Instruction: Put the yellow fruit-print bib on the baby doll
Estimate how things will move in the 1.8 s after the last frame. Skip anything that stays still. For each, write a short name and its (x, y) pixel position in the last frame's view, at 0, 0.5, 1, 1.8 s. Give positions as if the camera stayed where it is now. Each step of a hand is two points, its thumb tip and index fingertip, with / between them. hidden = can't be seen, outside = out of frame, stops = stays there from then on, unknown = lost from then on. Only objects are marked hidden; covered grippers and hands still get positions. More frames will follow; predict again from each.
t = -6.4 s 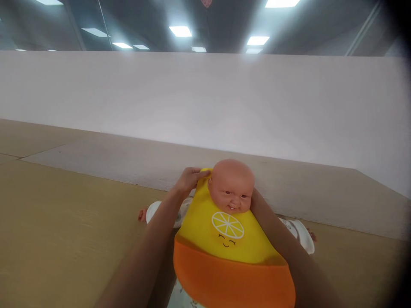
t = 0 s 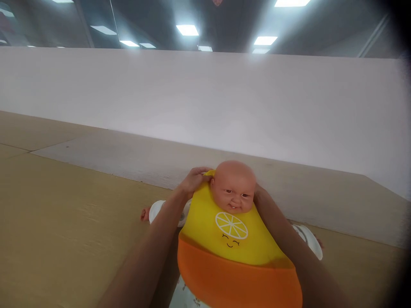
yellow fruit-print bib: (232, 243) (229, 240) (229, 238) (224, 228)

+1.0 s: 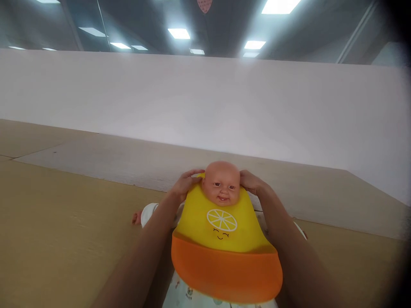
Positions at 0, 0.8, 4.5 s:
yellow fruit-print bib: (223, 236) (219, 227) (222, 248)
baby doll in white pajamas: (221, 265) (218, 265) (217, 304)
right hand: (232, 184)/(231, 186) (231, 192)/(223, 187) outside

